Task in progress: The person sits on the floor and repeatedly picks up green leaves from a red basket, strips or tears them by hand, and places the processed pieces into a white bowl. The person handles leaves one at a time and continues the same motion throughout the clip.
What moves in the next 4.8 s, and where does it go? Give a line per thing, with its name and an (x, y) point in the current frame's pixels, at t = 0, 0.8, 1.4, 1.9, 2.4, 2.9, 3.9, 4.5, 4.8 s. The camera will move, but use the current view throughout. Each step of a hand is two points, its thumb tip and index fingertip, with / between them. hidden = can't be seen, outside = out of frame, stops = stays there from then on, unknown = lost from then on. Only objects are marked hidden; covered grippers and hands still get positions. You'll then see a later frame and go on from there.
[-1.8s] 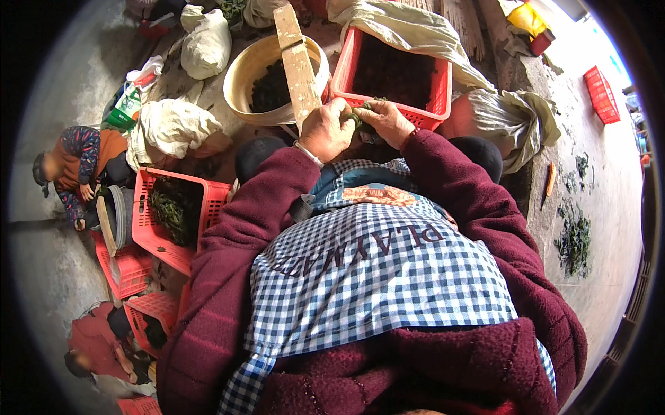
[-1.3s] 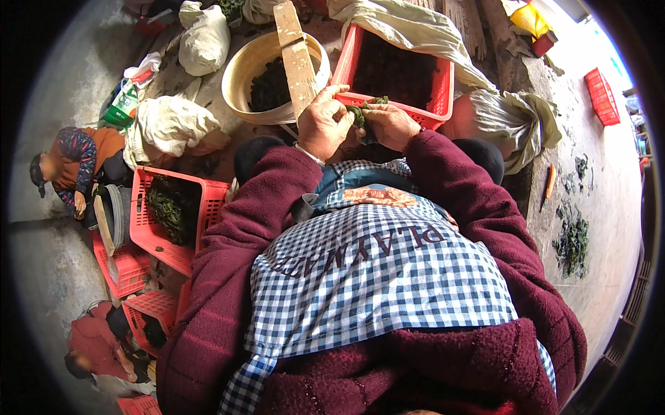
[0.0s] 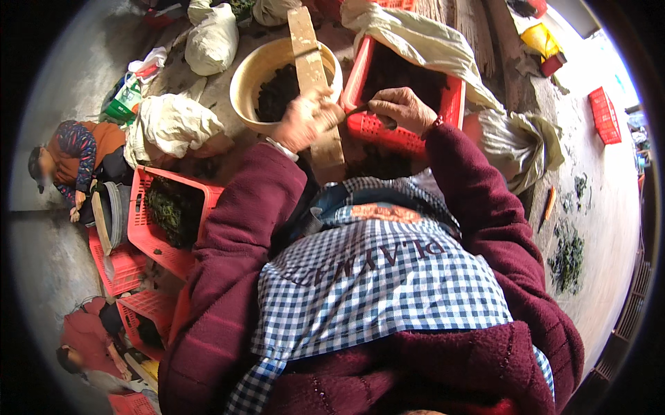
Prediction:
long green seaweed strip: (356, 109) (328, 53) (387, 70) (425, 49) (411, 71) (404, 93) (417, 81) (403, 87) (389, 110)
left hand: (338, 110)/(339, 96) (310, 51)/(302, 56) (288, 77)/(279, 84) (304, 88)/(290, 79) (401, 81)/(400, 81) (357, 123)/(364, 113) (334, 111)/(337, 108) (375, 83)/(399, 81) (350, 84)/(353, 88)
right hand: (371, 106)/(372, 118) (338, 55)/(340, 57) (389, 52)/(387, 57) (432, 23)/(430, 23) (428, 36)/(420, 35) (473, 60)/(464, 56) (514, 39)/(507, 33) (432, 81)/(421, 72) (422, 107)/(418, 105)

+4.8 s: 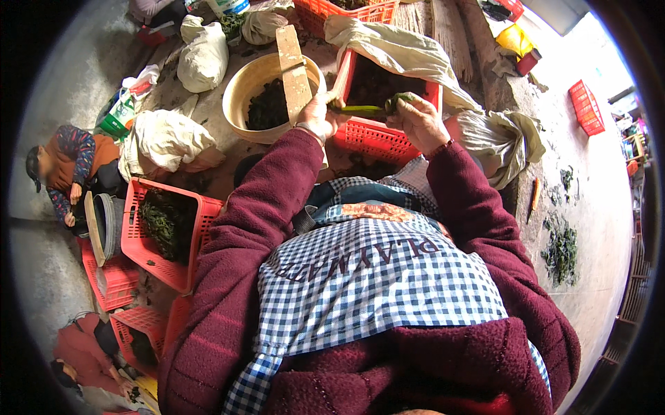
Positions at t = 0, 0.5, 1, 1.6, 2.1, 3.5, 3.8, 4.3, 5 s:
long green seaweed strip: (370, 109) (362, 129) (364, 137) (364, 128) (357, 107) (355, 68) (352, 69) (348, 86) (353, 106)
left hand: (333, 89)/(337, 92) (350, 127)/(344, 113) (352, 135)/(355, 121) (330, 108)/(333, 107) (337, 116)/(339, 115) (293, 97)/(285, 89) (335, 82)/(333, 74) (339, 72)/(346, 68) (338, 83)/(330, 77)
right hand: (399, 102)/(395, 101) (359, 115)/(355, 118) (361, 127)/(346, 125) (362, 120)/(356, 129) (346, 90)/(346, 93) (358, 49)/(351, 48) (358, 52)/(352, 51) (359, 72)/(362, 75) (355, 77)/(351, 78)

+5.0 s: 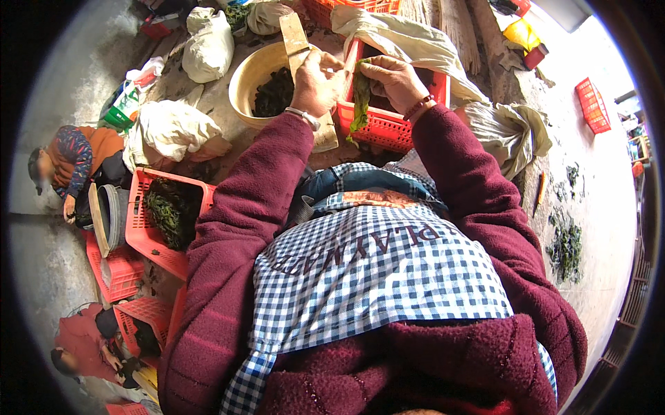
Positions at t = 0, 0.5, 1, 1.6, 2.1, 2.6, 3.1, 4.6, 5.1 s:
long green seaweed strip: (361, 93) (360, 91) (357, 109) (376, 99) (384, 94) (380, 102) (383, 99) (370, 124) (370, 122)
left hand: (345, 70)/(338, 65) (345, 85)/(366, 87) (313, 87)/(321, 87) (298, 90)/(315, 88) (369, 120)/(371, 91) (387, 132)/(382, 125) (375, 139)/(372, 138) (372, 130)/(375, 126) (364, 128)/(360, 122)
right hand: (363, 65)/(358, 66) (361, 82)/(359, 86) (396, 100)/(393, 108) (428, 86)/(417, 83) (418, 65)/(400, 61) (414, 62)/(394, 56) (426, 56)/(409, 50) (379, 111)/(374, 104) (373, 114)/(374, 118)

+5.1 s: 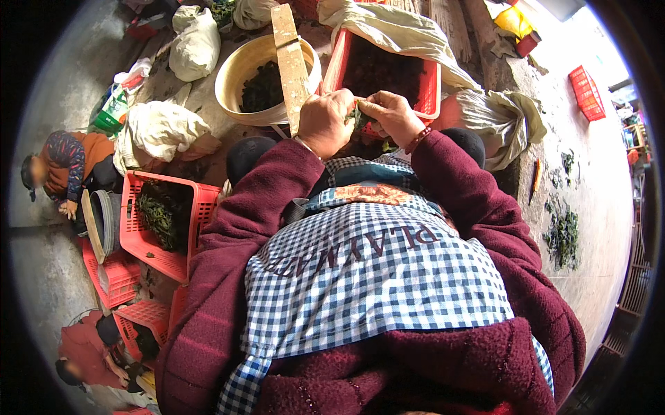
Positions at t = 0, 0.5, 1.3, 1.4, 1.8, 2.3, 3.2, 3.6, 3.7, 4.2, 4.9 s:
long green seaweed strip: (357, 112) (361, 116) (323, 78) (318, 74) (303, 57) (333, 51) hidden hidden hidden hidden hidden
ragged dark green seaweed strip: hidden hidden hidden hidden hidden hidden hidden (379, 97) (382, 79) (376, 55) (367, 54)
left hand: (351, 118)/(347, 113) (350, 116)/(352, 104) (281, 73)/(279, 77) (281, 69)/(280, 72) (290, 61)/(289, 60) (263, 51)/(262, 55) (286, 75)/(281, 80) (285, 76)/(282, 81) (286, 77)/(283, 81) (365, 63)/(355, 45) (354, 60)/(362, 53)
right hand: (360, 104)/(362, 108) (364, 103)/(349, 105) (348, 73)/(349, 82) (343, 70)/(345, 79) (317, 54)/(320, 59) (340, 55)/(341, 57) (389, 119)/(392, 120) (376, 86)/(378, 90) (379, 69)/(377, 70) (378, 37)/(370, 34) (380, 41)/(371, 54)

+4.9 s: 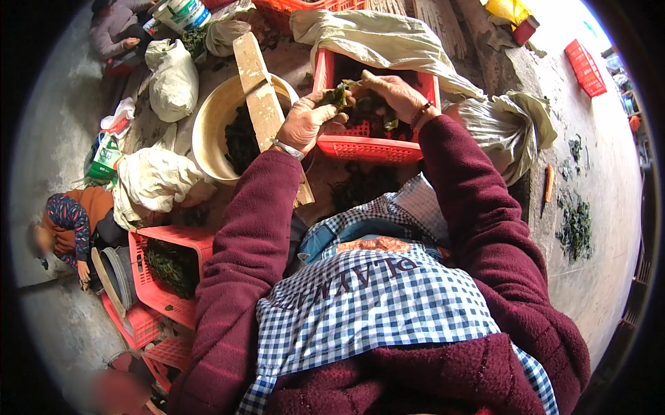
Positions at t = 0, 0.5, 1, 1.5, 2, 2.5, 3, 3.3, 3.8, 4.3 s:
ragged dark green seaweed strip: (351, 95) (351, 102) (350, 91) (409, 94) (372, 116) (394, 119) (356, 117) (407, 110) (360, 115) (360, 117)
left hand: (336, 107)/(344, 94) (325, 101)/(329, 100) (290, 92)/(295, 89) (264, 86)/(281, 83) (351, 129)/(354, 123) (352, 138)/(350, 105) (318, 101)/(326, 104) (323, 118)/(334, 118) (372, 134)/(376, 126) (327, 109)/(342, 111)
right hand: (365, 76)/(356, 92) (365, 85)/(360, 89) (397, 78)/(392, 80) (418, 74)/(412, 72) (377, 94)/(370, 106) (395, 76)/(379, 102) (389, 83)/(376, 98) (413, 69)/(399, 77) (398, 68)/(369, 71) (410, 68)/(399, 74)

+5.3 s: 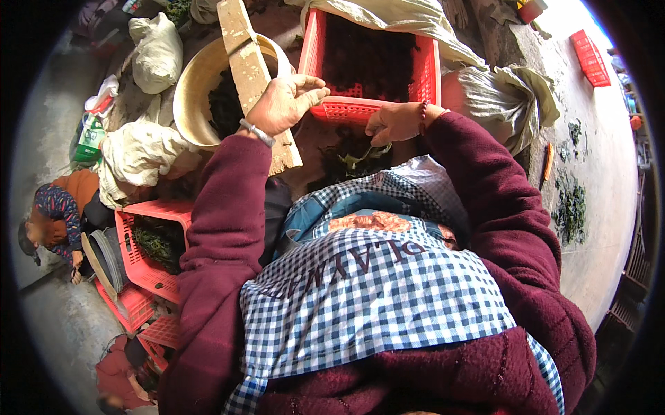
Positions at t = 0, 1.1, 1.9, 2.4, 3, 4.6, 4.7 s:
broad dark green seaweed strip: hidden hidden (362, 48) (346, 54) (369, 58) (337, 69) (337, 70)
left hand: (322, 90)/(322, 86) (319, 116)/(317, 97) (352, 65)/(346, 53) (305, 49)/(312, 52) (363, 89)/(364, 85) (314, 53)/(338, 61) (320, 58)/(335, 63)
right hand: (377, 142)/(374, 136) (362, 113)/(363, 104) (372, 36)/(354, 34) (393, 25)/(382, 28) (381, 13)/(365, 14) (352, 48)/(336, 49) (351, 50)/(336, 51)

